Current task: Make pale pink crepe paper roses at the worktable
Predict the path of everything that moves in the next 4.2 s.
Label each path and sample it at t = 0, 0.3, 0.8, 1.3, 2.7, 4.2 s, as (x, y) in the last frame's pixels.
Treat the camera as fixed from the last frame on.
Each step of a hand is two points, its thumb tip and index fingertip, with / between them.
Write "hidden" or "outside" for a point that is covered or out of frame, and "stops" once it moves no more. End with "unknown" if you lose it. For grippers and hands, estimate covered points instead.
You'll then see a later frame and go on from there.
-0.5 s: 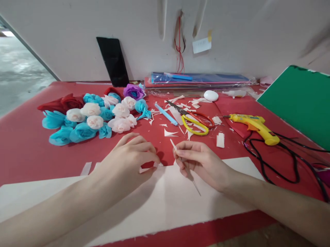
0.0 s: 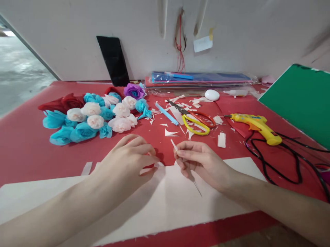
thin wire stem with paper-wrapped tip: (186, 168) (186, 167) (186, 167) (186, 167) (177, 169) (176, 174)
pale pink crepe paper petal: (160, 168) (160, 168) (159, 168) (160, 169) (167, 160) (168, 176)
right hand: (175, 151)/(178, 157) (175, 151)/(178, 158) (175, 151)/(178, 157) (175, 151)/(178, 157) (171, 166)/(174, 172) (188, 176)/(177, 175)

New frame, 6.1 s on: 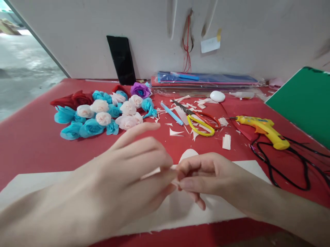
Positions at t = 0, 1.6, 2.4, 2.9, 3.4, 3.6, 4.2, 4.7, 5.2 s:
thin wire stem with paper-wrapped tip: (179, 184) (183, 164) (195, 178) (190, 178) (193, 180) (193, 180) (182, 167) (187, 164) (187, 165)
pale pink crepe paper petal: (175, 180) (177, 161) (174, 161) (178, 166) (175, 162) (176, 163) (176, 160) (174, 159) (174, 163)
right hand: (174, 190)/(183, 191) (180, 163)/(185, 170) (178, 168)/(184, 179) (176, 175)/(179, 186) (177, 169)/(182, 183) (177, 171)/(181, 185) (176, 170)/(181, 174) (180, 163)/(185, 171) (190, 166)/(186, 171)

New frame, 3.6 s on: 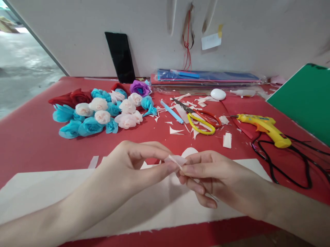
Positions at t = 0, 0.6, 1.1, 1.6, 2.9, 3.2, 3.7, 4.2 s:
thin wire stem with paper-wrapped tip: (194, 179) (183, 165) (187, 162) (188, 163) (183, 163) (185, 164) hidden hidden
left hand: (176, 165)/(186, 178) (177, 162)/(186, 173) (177, 162)/(187, 169) (174, 167)/(193, 170) (176, 162)/(186, 167) (177, 162)/(187, 169) (174, 160)/(181, 170) (173, 165)/(176, 179)
right hand: (177, 170)/(181, 184) (176, 169)/(181, 173) (180, 162)/(185, 170) (190, 165)/(186, 170) (188, 164)/(181, 164) (190, 163)/(185, 166) (184, 168)/(189, 171) (178, 177)/(181, 176)

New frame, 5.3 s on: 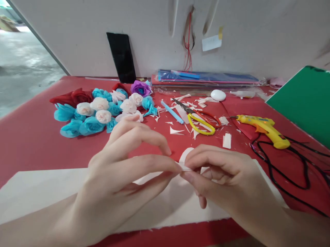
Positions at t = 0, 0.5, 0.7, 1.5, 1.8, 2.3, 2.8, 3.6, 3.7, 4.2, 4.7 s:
left hand: (170, 160)/(178, 172) (168, 159)/(176, 167) (164, 156)/(173, 167) (163, 157)/(171, 173) (163, 155)/(171, 171) (165, 150)/(175, 165) (177, 162)/(180, 175) (173, 165)/(169, 179) (170, 166)/(170, 176) (176, 166)/(170, 170) (173, 168)/(172, 175)
right hand: (177, 180)/(184, 186) (175, 173)/(183, 180) (178, 174)/(183, 180) (177, 178)/(185, 184) (174, 184)/(189, 186) (176, 175)/(181, 176) (182, 170)/(182, 175) (183, 167)/(183, 175) (181, 165)/(184, 176) (180, 169)/(183, 177) (177, 170)/(180, 176)

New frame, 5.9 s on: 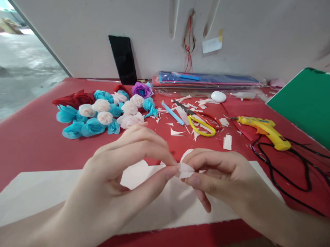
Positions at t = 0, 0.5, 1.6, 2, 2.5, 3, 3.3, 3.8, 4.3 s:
pale pink crepe paper petal: (185, 171) (184, 172) (187, 164) (186, 172) (185, 177) (181, 179) (182, 180) stops
left hand: (169, 162)/(175, 176) (169, 164)/(176, 177) (176, 166)/(180, 171) (184, 174)/(181, 184) (185, 179)/(184, 187) (181, 181)/(183, 187) (177, 179)/(183, 186) (182, 175)/(179, 181) (187, 179)/(179, 185)
right hand: (177, 185)/(183, 187) (176, 190)/(182, 185) (183, 168)/(186, 177) (181, 177)/(183, 186) (184, 181)/(184, 187) (179, 181)/(179, 191) (180, 182)/(180, 190) (183, 181)/(183, 191) (181, 182)/(183, 199)

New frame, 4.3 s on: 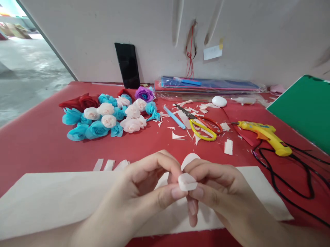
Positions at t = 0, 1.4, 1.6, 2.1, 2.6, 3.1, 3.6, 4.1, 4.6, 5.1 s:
thin wire stem with paper-wrapped tip: hidden hidden hidden hidden (204, 194) (195, 186) (188, 186) (187, 187) (184, 187) (183, 185)
pale pink crepe paper petal: (187, 183) (188, 183) (189, 183) (183, 189) (180, 184) (180, 182) (178, 184) (179, 186) (178, 185) (177, 183)
left hand: (190, 183)/(182, 189) (177, 178)/(182, 191) (178, 181)/(182, 190) (181, 188)/(185, 193) (176, 183)/(181, 189) (172, 180)/(176, 188) (171, 183)/(176, 191) (169, 185)/(179, 188) (168, 185)/(179, 189) (169, 182)/(177, 184)
right hand: (184, 186)/(186, 202) (188, 189)/(188, 199) (189, 191)/(186, 198) (185, 193)/(185, 209) (183, 190)/(182, 195) (190, 181)/(180, 185) (195, 185)/(177, 187) (194, 182)/(181, 192) (192, 182)/(184, 194) (195, 186)/(182, 198)

